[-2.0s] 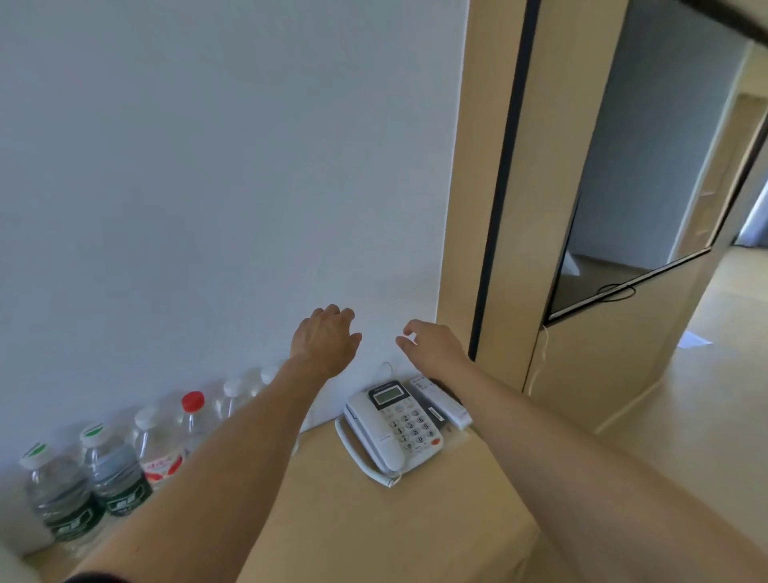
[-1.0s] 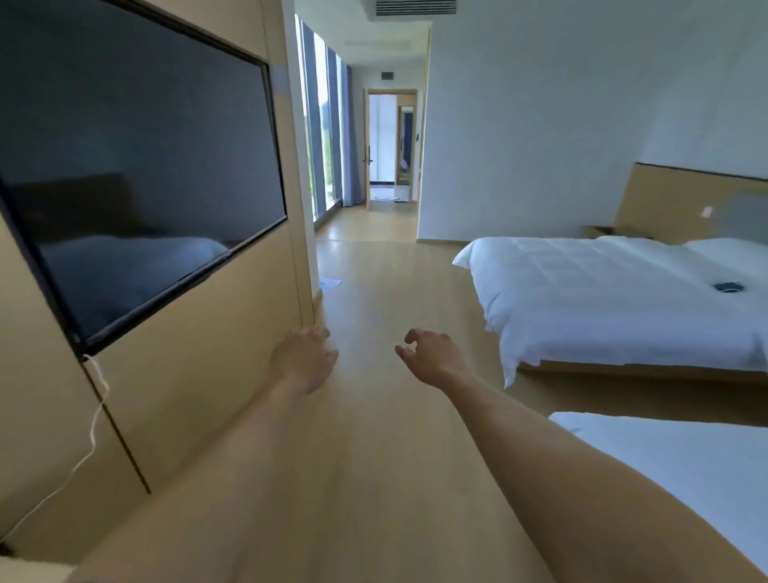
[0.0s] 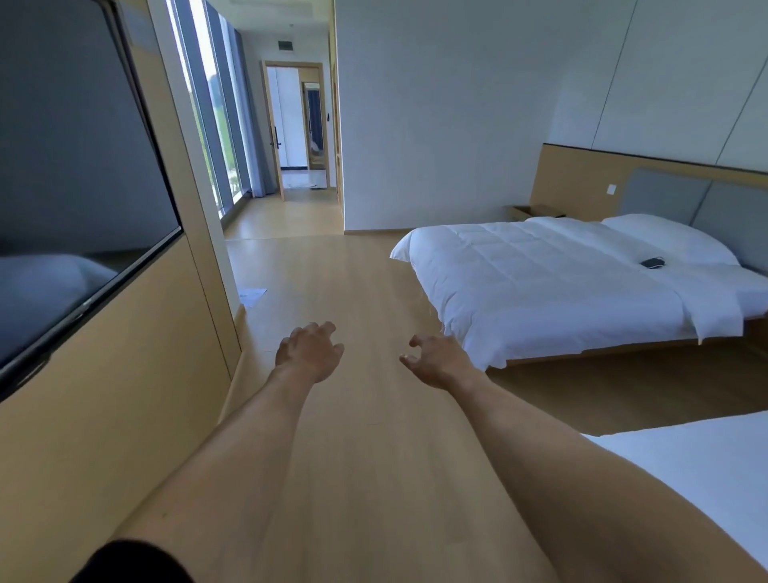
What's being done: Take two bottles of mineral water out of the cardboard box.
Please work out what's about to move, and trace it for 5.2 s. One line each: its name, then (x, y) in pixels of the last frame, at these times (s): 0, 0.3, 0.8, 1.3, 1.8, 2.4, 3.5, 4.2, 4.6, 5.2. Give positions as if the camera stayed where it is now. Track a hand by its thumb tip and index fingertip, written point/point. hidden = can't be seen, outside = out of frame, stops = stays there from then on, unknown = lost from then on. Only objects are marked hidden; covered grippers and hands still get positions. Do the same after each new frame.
left hand: (339, 339)/(331, 325) (351, 303)/(347, 292) (356, 266)/(349, 260) (343, 242)/(339, 238) (320, 227)/(318, 224) (320, 211)/(317, 209) (325, 192)/(324, 192) (328, 183)/(328, 182) (339, 180)/(338, 180) (359, 174)/(361, 174)
right hand: (402, 352)/(413, 343) (390, 318)/(398, 309) (390, 269)/(395, 267) (370, 248)/(377, 248) (345, 230)/(351, 231) (339, 215)/(345, 218) (334, 191)/(340, 193) (341, 187)/(346, 190) (348, 183)/(352, 186) (368, 176)/(372, 179)

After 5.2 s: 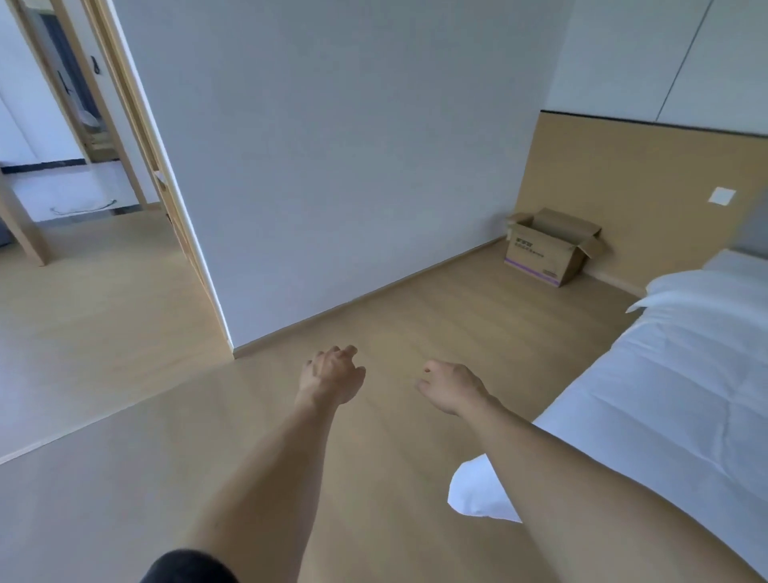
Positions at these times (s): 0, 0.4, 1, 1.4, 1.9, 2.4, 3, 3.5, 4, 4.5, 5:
left hand: (358, 363)/(354, 346) (378, 321)/(377, 311) (395, 247)/(392, 242) (422, 232)/(421, 229) (447, 205)/(449, 203) (473, 200)/(475, 199) (497, 184)/(498, 183) (518, 175)/(520, 177) (534, 177)/(535, 180) (551, 173)/(552, 175) (559, 183)/(560, 186)
right hand: (416, 380)/(426, 372) (425, 331)/(436, 330) (425, 261)/(433, 265) (447, 242)/(455, 246) (465, 210)/(474, 214) (490, 205)/(498, 210) (509, 192)/(516, 197) (530, 181)/(535, 186) (549, 179)/(554, 184) (566, 178)/(568, 182) (574, 189)/(577, 193)

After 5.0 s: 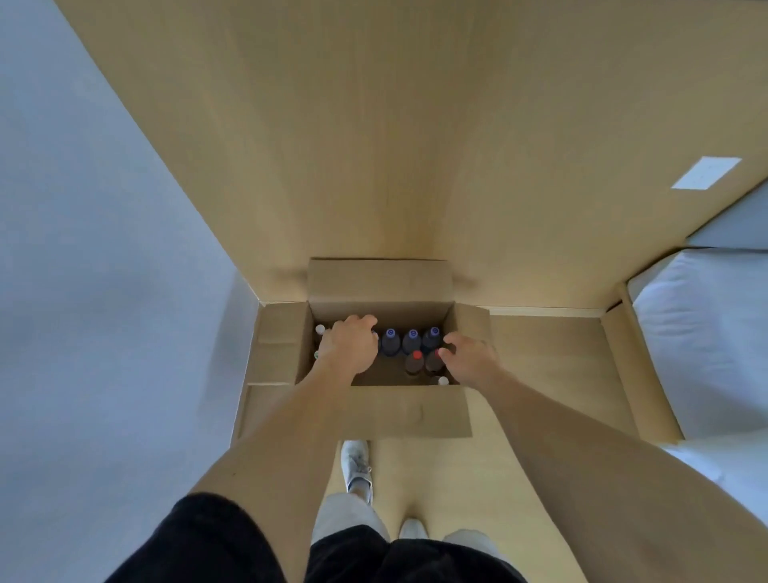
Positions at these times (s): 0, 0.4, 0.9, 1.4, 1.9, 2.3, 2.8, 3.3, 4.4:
red-capped water bottle with red label: (343, 356) (343, 356) (343, 356) (343, 356) (343, 356) (352, 361) (355, 362) (361, 366) (364, 311)
red-capped water bottle with red label: (414, 363) (414, 363) (414, 363) (414, 363) (414, 363) (409, 360) (410, 362) (409, 362) (396, 311)
left hand: (373, 330)/(372, 318) (379, 316)/(381, 310) (366, 348)/(366, 343) (363, 354)/(360, 346) (345, 363)/(343, 353) (347, 367)/(349, 355) (353, 364)/(354, 350) (356, 371)/(357, 354) (369, 280)/(367, 292)
right hand: (440, 348)/(444, 341) (430, 333)/(436, 330) (415, 349)/(420, 348) (409, 355)/(413, 350) (407, 360)/(413, 353) (411, 362)/(412, 352) (412, 364)/(413, 353) (406, 366)/(408, 356) (393, 289)/(390, 298)

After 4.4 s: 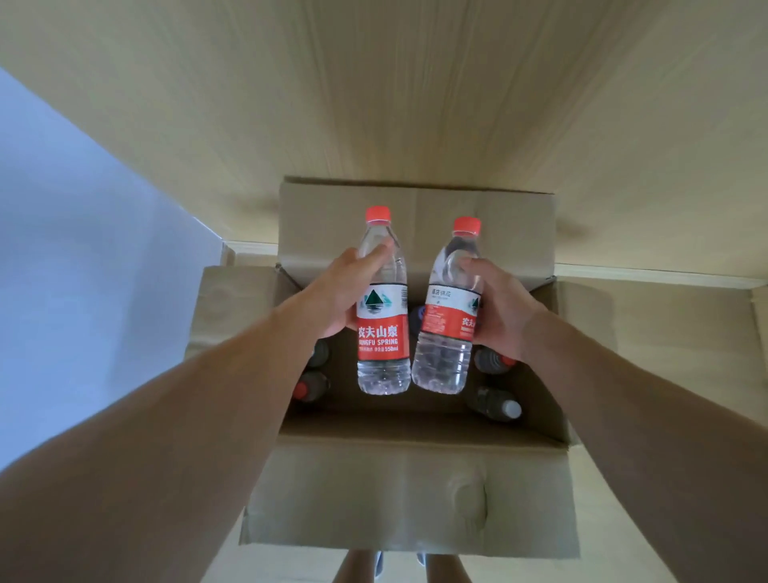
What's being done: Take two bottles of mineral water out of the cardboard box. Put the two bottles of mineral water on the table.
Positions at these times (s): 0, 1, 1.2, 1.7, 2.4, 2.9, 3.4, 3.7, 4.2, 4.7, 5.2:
red-capped water bottle with red label: (382, 307) (524, 176) (677, 61) hidden hidden hidden hidden hidden hidden hidden hidden
red-capped water bottle with red label: (450, 310) (612, 211) (753, 147) hidden hidden hidden hidden hidden hidden hidden hidden
left hand: (396, 242)/(389, 262) (588, 99)/(528, 122) outside unknown
right hand: (450, 266)/(438, 278) (633, 103)/(578, 171) outside/(731, 87) unknown

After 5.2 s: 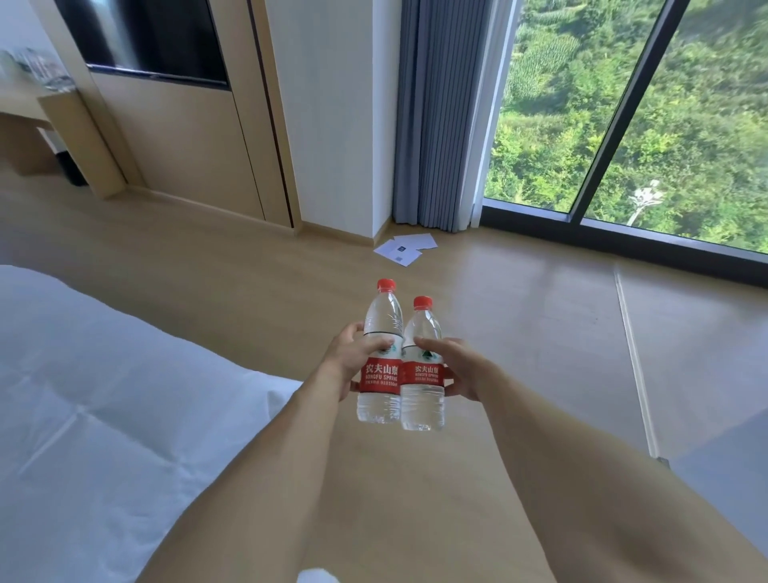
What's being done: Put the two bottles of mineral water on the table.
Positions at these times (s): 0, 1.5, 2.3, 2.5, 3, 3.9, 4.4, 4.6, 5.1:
red-capped water bottle with red label: (382, 355) (308, 179) (231, 162) (204, 155) (160, 148) (88, 136) (35, 125) (23, 124) outside
red-capped water bottle with red label: (422, 367) (329, 180) (250, 162) (224, 155) (178, 147) (106, 135) (55, 124) (43, 123) (12, 120)
left hand: (393, 339)/(379, 329) (310, 169)/(300, 171) (233, 153)/(223, 156) (206, 145)/(197, 149) (160, 140)/(151, 143) (88, 128)/(78, 131) (35, 118)/(26, 121) (24, 117)/(14, 119) outside
right hand: (410, 344)/(415, 354) (318, 167)/(325, 180) (238, 151)/(246, 163) (212, 145)/(221, 157) (166, 138)/(173, 148) (92, 126)/(101, 137) (40, 115)/(51, 126) (28, 114)/(40, 125) outside/(9, 123)

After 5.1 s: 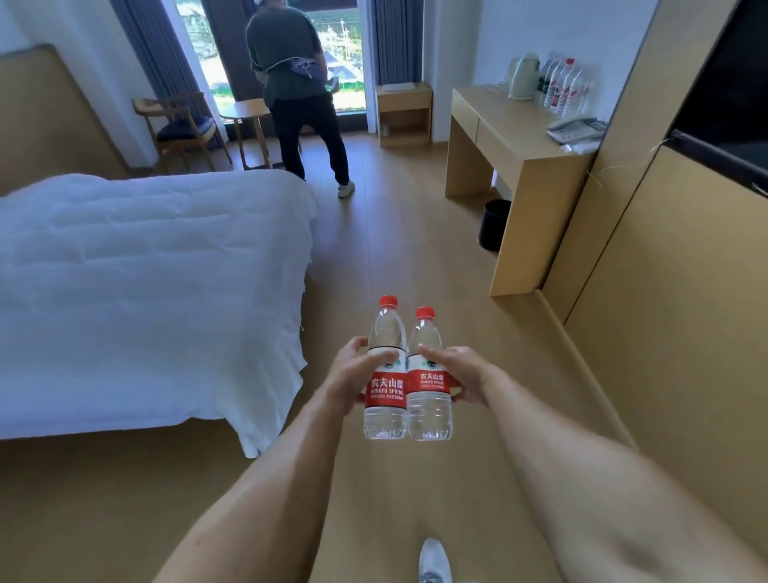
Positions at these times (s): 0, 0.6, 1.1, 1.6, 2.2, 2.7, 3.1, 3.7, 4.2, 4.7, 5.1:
red-capped water bottle with red label: (386, 371) (400, 264) (391, 202) (388, 174) (403, 127) (425, 109) (439, 102) (475, 86) (501, 83) (519, 74) (521, 77)
red-capped water bottle with red label: (428, 376) (432, 267) (415, 205) (408, 178) (419, 131) (439, 113) (450, 105) (484, 91) (508, 88) (524, 84) (528, 84)
left hand: (398, 355)/(379, 343) (409, 250)/(397, 246) (397, 191)/(392, 191) (393, 165)/(388, 164) (408, 118)/(403, 120) (429, 101)/(428, 104) (443, 94)/(444, 98) (479, 79)/(480, 81) (504, 79)/(507, 79) (517, 73)/(527, 72) (517, 81)/(527, 73)
right hand: (412, 351)/(421, 364) (420, 246)/(426, 262) (407, 188)/(414, 203) (401, 163)/(406, 178) (414, 116)/(417, 130) (436, 100)/(438, 114) (449, 92)/(451, 107) (484, 80)/(486, 91) (509, 78)/(512, 88) (522, 75)/(539, 83) (522, 81)/(540, 82)

